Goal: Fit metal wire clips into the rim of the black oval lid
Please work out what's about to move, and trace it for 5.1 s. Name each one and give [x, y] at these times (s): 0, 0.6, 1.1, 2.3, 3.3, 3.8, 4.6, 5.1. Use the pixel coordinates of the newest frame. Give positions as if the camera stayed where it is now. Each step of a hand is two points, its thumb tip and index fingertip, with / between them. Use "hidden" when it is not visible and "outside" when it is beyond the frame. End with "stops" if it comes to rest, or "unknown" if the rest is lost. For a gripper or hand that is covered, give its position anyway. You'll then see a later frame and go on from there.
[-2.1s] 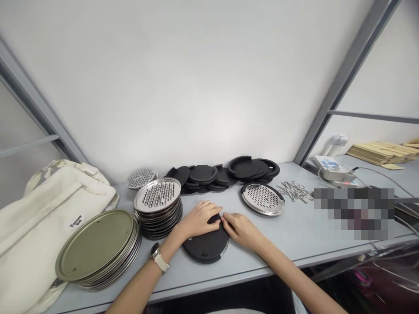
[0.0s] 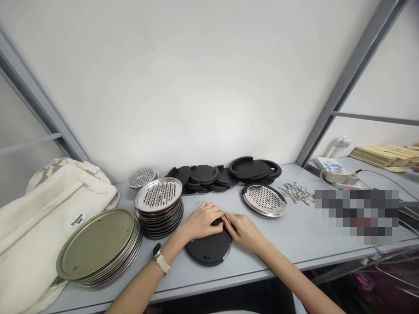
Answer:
left hand: [222, 223]/[224, 221] [222, 223]/[224, 221] [222, 223]/[226, 217] [222, 223]/[228, 215] stops

